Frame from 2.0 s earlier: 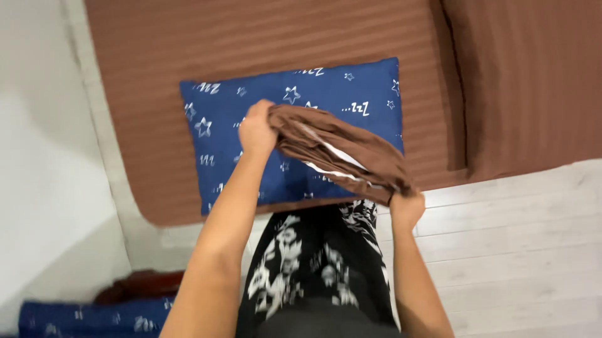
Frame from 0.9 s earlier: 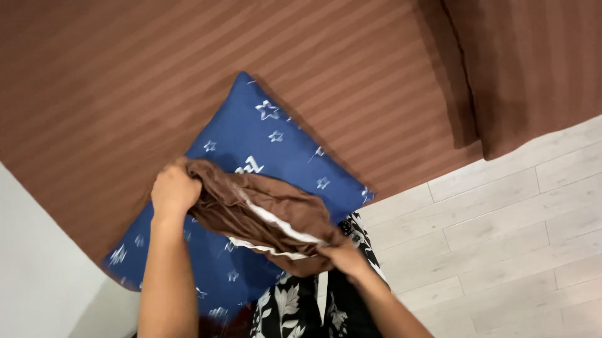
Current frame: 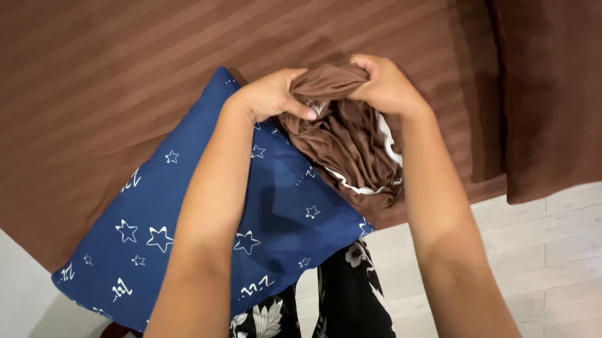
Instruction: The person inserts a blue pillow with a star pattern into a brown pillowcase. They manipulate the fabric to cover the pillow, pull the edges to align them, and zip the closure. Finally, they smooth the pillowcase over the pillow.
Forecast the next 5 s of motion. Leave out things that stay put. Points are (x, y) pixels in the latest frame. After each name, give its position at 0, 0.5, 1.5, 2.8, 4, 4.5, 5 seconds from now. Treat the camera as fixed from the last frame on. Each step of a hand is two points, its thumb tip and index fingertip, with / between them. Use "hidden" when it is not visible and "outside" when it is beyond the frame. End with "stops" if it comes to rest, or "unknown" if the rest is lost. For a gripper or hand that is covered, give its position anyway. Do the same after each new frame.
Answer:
blue star-patterned pillow: (202, 207) (202, 207) (241, 228) (223, 213) (241, 193) (261, 194) (253, 190)
brown pillowcase: (343, 136) (336, 135) (339, 95) (327, 120) (330, 104) (359, 112) (373, 144)
left hand: (313, 120)/(327, 87) (322, 103)/(318, 72) (295, 132)/(276, 103) (295, 95)/(293, 93) (369, 223)/(374, 214) (356, 166)/(358, 147) (378, 188)/(388, 165)
right hand: (347, 103)/(351, 68) (337, 97)/(333, 75) (322, 101)/(317, 86) (321, 90)/(322, 86) (374, 154)/(395, 144) (388, 164)/(400, 160) (367, 210)/(374, 193)

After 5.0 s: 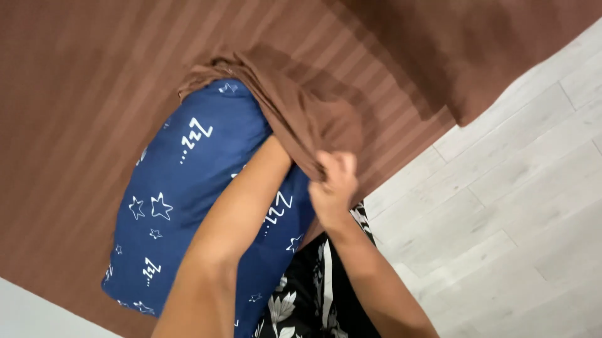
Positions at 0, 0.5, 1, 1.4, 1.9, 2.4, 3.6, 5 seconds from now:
blue star-patterned pillow: (202, 197) (201, 201) (200, 196) (198, 187) (204, 188) (202, 193) (179, 215) (262, 226)
brown pillowcase: (292, 108) (273, 117) (289, 118) (275, 123) (272, 85) (279, 106) (268, 116) (188, 103)
left hand: (326, 148)/(325, 120) (321, 125)/(319, 104) (320, 125)/(318, 104) (281, 134)/(279, 115) (286, 145)/(283, 127) (311, 118)/(306, 100) (281, 220)/(276, 198) (192, 191)/(181, 186)
right hand: (318, 174)/(313, 156) (296, 113)/(308, 104) (392, 121)/(378, 112) (348, 136)/(338, 134) (277, 133)/(285, 126) (391, 124)/(396, 122) (382, 105)/(349, 103) (199, 216)/(170, 175)

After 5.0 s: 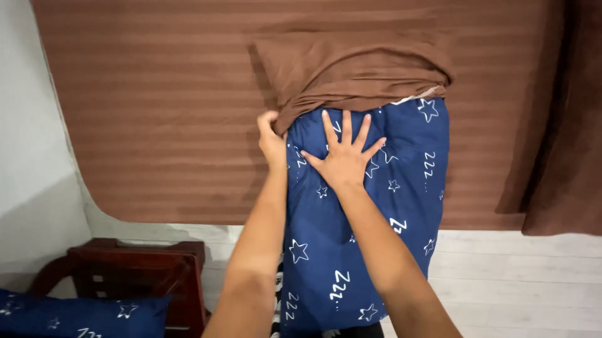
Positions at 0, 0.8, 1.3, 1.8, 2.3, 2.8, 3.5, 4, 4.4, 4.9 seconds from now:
blue star-patterned pillow: (362, 211) (351, 239) (347, 234) (376, 219) (347, 249) (340, 249) (341, 242) (356, 245) (350, 273) (367, 210)
brown pillowcase: (353, 73) (352, 114) (350, 108) (365, 88) (363, 89) (371, 103) (352, 110) (365, 110) (335, 108) (324, 95)
left hand: (272, 127)/(271, 116) (309, 185)/(309, 182) (299, 196)/(299, 181) (382, 152)/(380, 122) (435, 117)/(434, 103) (406, 169)/(413, 149) (278, 83)/(267, 62) (418, 169)/(416, 139) (297, 182)/(298, 157) (274, 186)/(298, 180)
right hand: (302, 158)/(325, 113) (328, 143)/(341, 123) (321, 143)/(334, 128) (420, 145)/(463, 124) (345, 154)/(367, 138) (379, 162)/(399, 147) (406, 167)/(418, 153) (428, 192)/(413, 195) (347, 237)/(349, 203) (282, 225)/(290, 189)

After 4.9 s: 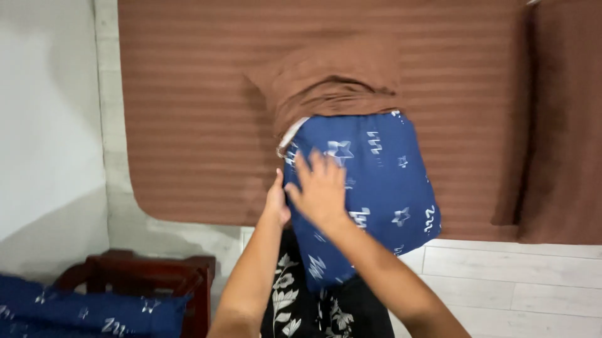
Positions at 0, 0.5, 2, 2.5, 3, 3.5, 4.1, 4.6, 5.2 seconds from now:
blue star-patterned pillow: (362, 188) (361, 189) (359, 198) (333, 224) (341, 235) (344, 227) (334, 242) (296, 172) (312, 159)
brown pillowcase: (329, 84) (331, 79) (325, 85) (330, 102) (326, 109) (325, 109) (317, 110) (321, 56) (326, 60)
left hand: (278, 168)/(300, 167) (284, 105)/(285, 83) (350, 125)/(363, 103) (386, 187)/(391, 183) (388, 181)/(398, 164) (319, 106)/(312, 82) (290, 181)/(287, 157) (376, 156)/(384, 132) (341, 80)/(352, 59)
right hand: (288, 190)/(298, 155) (300, 182)/(311, 136) (376, 166)/(419, 124) (329, 183)/(343, 165) (371, 180)/(375, 175) (345, 170)/(360, 143) (355, 147)/(368, 123) (415, 147)/(389, 141) (296, 174)/(314, 132)

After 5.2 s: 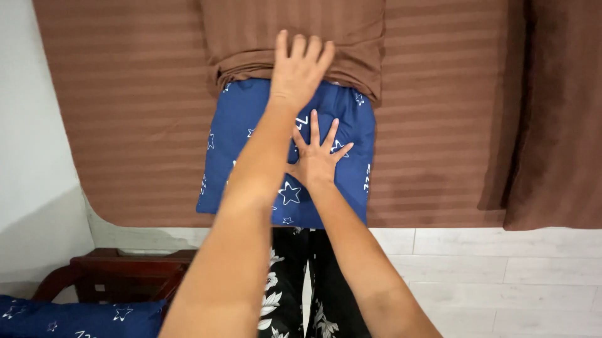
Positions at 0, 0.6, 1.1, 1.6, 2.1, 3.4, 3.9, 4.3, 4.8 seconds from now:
blue star-patterned pillow: (292, 150) (291, 166) (294, 167) (295, 187) (305, 178) (392, 152) (333, 178) (349, 188) (344, 187)
brown pillowcase: (296, 42) (303, 62) (313, 68) (307, 73) (312, 72) (356, 50) (292, 78) (296, 99) (289, 102)
left hand: (315, 64)/(324, 40) (292, 93)/(295, 80) (217, 109)/(217, 84) (304, 136)/(303, 111) (277, 151)/(278, 140) (303, 157)/(299, 134) (241, 140)/(240, 122) (272, 190)/(278, 181) (270, 208)/(271, 186)
right hand: (276, 167)/(292, 122) (282, 166)/(304, 125) (291, 154)/(314, 119) (302, 149)/(325, 124) (337, 164)/(346, 146) (321, 188)/(323, 148) (272, 196)/(285, 152) (287, 164)/(307, 140) (336, 165)/(341, 153)

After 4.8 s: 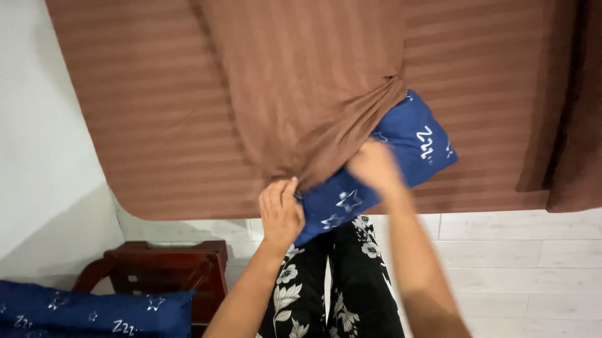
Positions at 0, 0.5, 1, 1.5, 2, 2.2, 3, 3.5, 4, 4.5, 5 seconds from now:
blue star-patterned pillow: (372, 169) (358, 167) (318, 173) (337, 187) (336, 219) (352, 228) (355, 187) (367, 188) (326, 209) (343, 187) (380, 175)
brown pillowcase: (306, 80) (321, 55) (328, 63) (332, 72) (314, 94) (325, 96) (280, 86) (284, 108) (295, 114) (285, 103) (297, 132)
left hand: (294, 198)/(292, 174) (364, 99)/(374, 75) (423, 171)/(426, 168) (350, 132)/(356, 118) (282, 205)/(266, 184) (307, 169)/(278, 150) (257, 192)/(248, 184) (392, 143)/(399, 136) (383, 189)/(387, 186) (267, 167)/(268, 155) (288, 248)/(270, 235)
right hand: (361, 145)/(366, 132) (375, 163)/(396, 153) (353, 168)/(364, 163) (380, 156)/(400, 160) (401, 174)/(411, 167) (413, 173)/(413, 163) (306, 216)/(315, 167) (298, 212)/(304, 180) (297, 209)/(302, 191) (291, 194)/(303, 167) (310, 189)/(316, 169)

